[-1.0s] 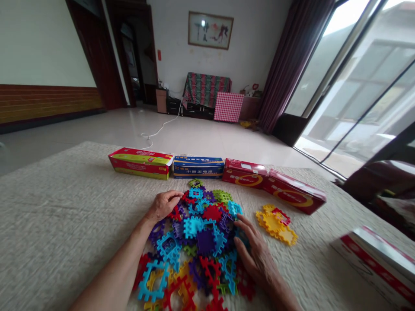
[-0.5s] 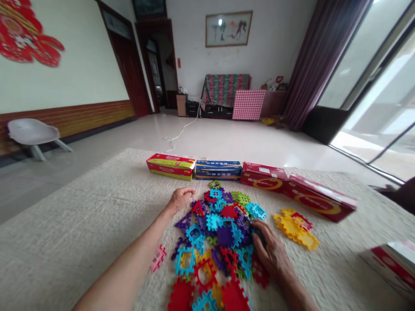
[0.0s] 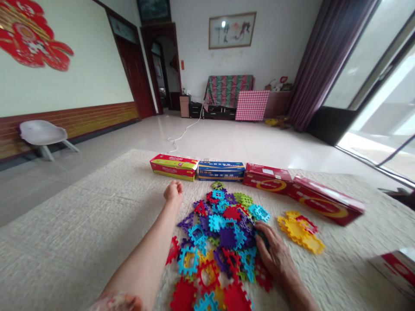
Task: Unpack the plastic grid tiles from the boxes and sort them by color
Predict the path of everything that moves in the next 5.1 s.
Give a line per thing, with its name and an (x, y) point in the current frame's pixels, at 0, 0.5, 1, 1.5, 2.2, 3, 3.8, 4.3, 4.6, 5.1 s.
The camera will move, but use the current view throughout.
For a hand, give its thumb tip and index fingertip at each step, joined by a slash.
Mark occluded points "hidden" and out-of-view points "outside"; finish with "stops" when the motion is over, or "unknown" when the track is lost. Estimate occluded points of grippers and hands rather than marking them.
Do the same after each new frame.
red window-grid tile: (172, 251) (172, 251) (191, 243) stops
light blue arch-frame tile: (189, 261) (189, 261) (189, 261) (189, 261) (189, 261) (189, 261) (189, 261) (192, 271) (211, 246) (227, 239)
right hand: (258, 236)/(254, 228) (257, 237)/(254, 227) (261, 235)/(258, 228) (264, 233)/(260, 229) (263, 236)/(259, 229) (252, 241)/(249, 230) (232, 255)/(226, 246) (203, 288)/(189, 264) (216, 260)/(210, 242) (199, 294)/(197, 284)

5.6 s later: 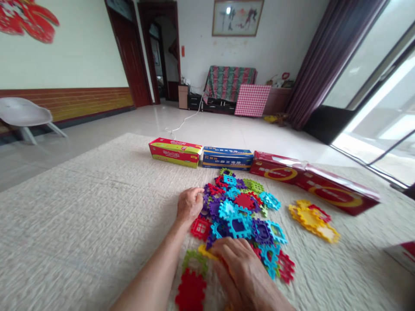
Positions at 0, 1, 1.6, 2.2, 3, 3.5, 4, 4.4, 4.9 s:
red square-frame tile: (319, 213) (319, 213) (319, 213) (330, 203) (262, 211) stops
red round-hole tile: (231, 279) (231, 279) (231, 279) (231, 279) (229, 272) (217, 271) stops
solid yellow tile: hidden (233, 271) (233, 271) (233, 271) (233, 271) (233, 271) (234, 269) (228, 264) (226, 259)
right hand: (219, 260)/(213, 264) (337, 225)/(337, 220) (326, 217)/(330, 218) (333, 202)/(337, 205) (236, 266)/(232, 270) (242, 275)/(230, 268) (249, 285)/(225, 259) (252, 287)/(225, 259) (239, 275)/(224, 258)

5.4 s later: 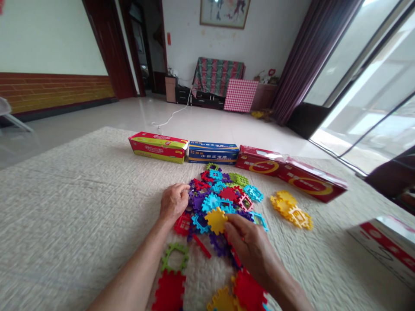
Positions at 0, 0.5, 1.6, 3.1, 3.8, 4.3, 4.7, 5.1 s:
red round-hole tile: (202, 246) (192, 259) stops
solid yellow tile: (217, 220) (294, 210) hidden hidden hidden hidden hidden hidden
yellow frame tile: hidden hidden (254, 300) (299, 226) (294, 227) stops
solid red tile: (249, 290) (249, 290) (249, 290) (249, 290) (224, 279) (221, 244) stops
right hand: (225, 224)/(222, 232) (315, 209)/(311, 202) (255, 307)/(233, 285) (290, 223)/(295, 215) (237, 297)/(220, 289) (237, 246)/(231, 237) (228, 288)/(229, 302) (232, 274)/(230, 287)

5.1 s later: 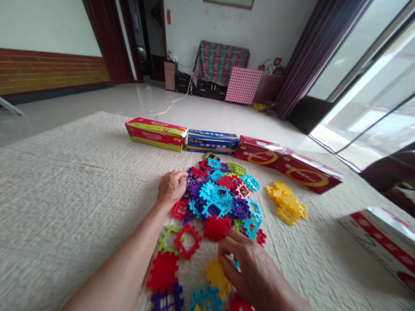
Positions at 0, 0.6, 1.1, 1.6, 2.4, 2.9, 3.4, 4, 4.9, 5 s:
solid yellow tile: (219, 276) (275, 203) (294, 203) (294, 203) (294, 203) (294, 203) hidden hidden hidden hidden
yellow triangle-cutout tile: outside outside outside outside outside (187, 309) (287, 214) (290, 217) stops
lime green frame tile: hidden hidden hidden hidden hidden hidden hidden (238, 230) (249, 222) (248, 209)
left hand: (182, 178)/(188, 177) (183, 178)/(188, 177) (183, 178)/(188, 177) (182, 178)/(188, 176) (182, 178)/(189, 177) (182, 178)/(188, 177) (183, 178)/(189, 177) (184, 179)/(190, 177) (192, 180)/(198, 178) (192, 180)/(197, 178)
right hand: (226, 254)/(224, 266) (287, 205)/(283, 208) (267, 214)/(268, 214) outside/(193, 300) (194, 303)/(196, 295) (194, 302)/(193, 296) (278, 211)/(288, 196) (246, 216)/(251, 201) (248, 225)/(243, 206) (257, 216)/(252, 204)

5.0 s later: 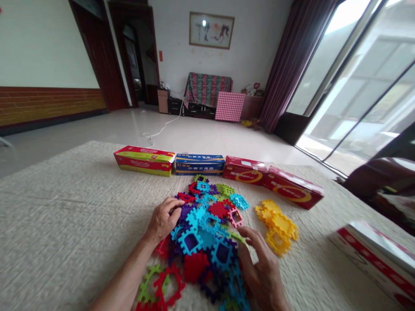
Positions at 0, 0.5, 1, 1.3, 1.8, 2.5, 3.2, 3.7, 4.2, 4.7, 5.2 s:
lime green frame tile: (236, 236) (237, 237) (245, 244) (245, 248) (244, 247) hidden hidden hidden (241, 247) stops
left hand: (178, 208)/(184, 204) (178, 208)/(184, 204) (178, 207)/(184, 205) (179, 207)/(184, 205) (179, 207)/(184, 205) (180, 209)/(185, 206) (177, 208)/(187, 206) (176, 205)/(184, 203) (178, 206)/(184, 204) (180, 208)/(182, 205) (210, 205)/(217, 201)
right hand: (243, 244)/(238, 231) (242, 242)/(238, 234) (245, 241)/(237, 235) (245, 245)/(235, 240) (244, 243)/(236, 242) (239, 244)/(229, 234) (198, 223)/(189, 216) (203, 198)/(201, 188) (244, 217)/(243, 205) (270, 237)/(276, 218) (275, 232)/(283, 218)

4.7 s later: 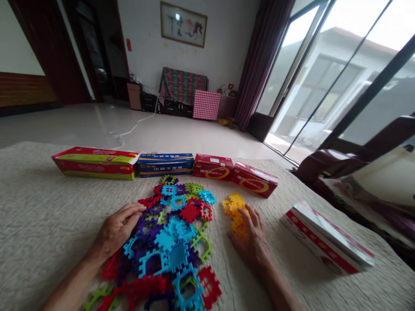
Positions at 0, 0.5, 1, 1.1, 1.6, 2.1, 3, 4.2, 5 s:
bunch of yellow tiles: (236, 213) (240, 212) (243, 212) (242, 213) (242, 213) (253, 215) (254, 233) stops
left hand: (141, 213)/(146, 209) (173, 205)/(181, 200) (228, 211)/(227, 197) (229, 212)/(230, 197) (228, 205)/(231, 195) (244, 201)/(247, 199) (241, 208)/(243, 204) (234, 209)/(239, 202) (232, 212)/(237, 203)
right hand: (234, 228)/(239, 210) (238, 223)/(245, 208) (242, 226)/(249, 211) (242, 227)/(249, 212) (240, 226)/(248, 210) (252, 222)/(259, 210) (279, 213)/(269, 209) (257, 208)/(250, 199) (254, 229)/(249, 214)

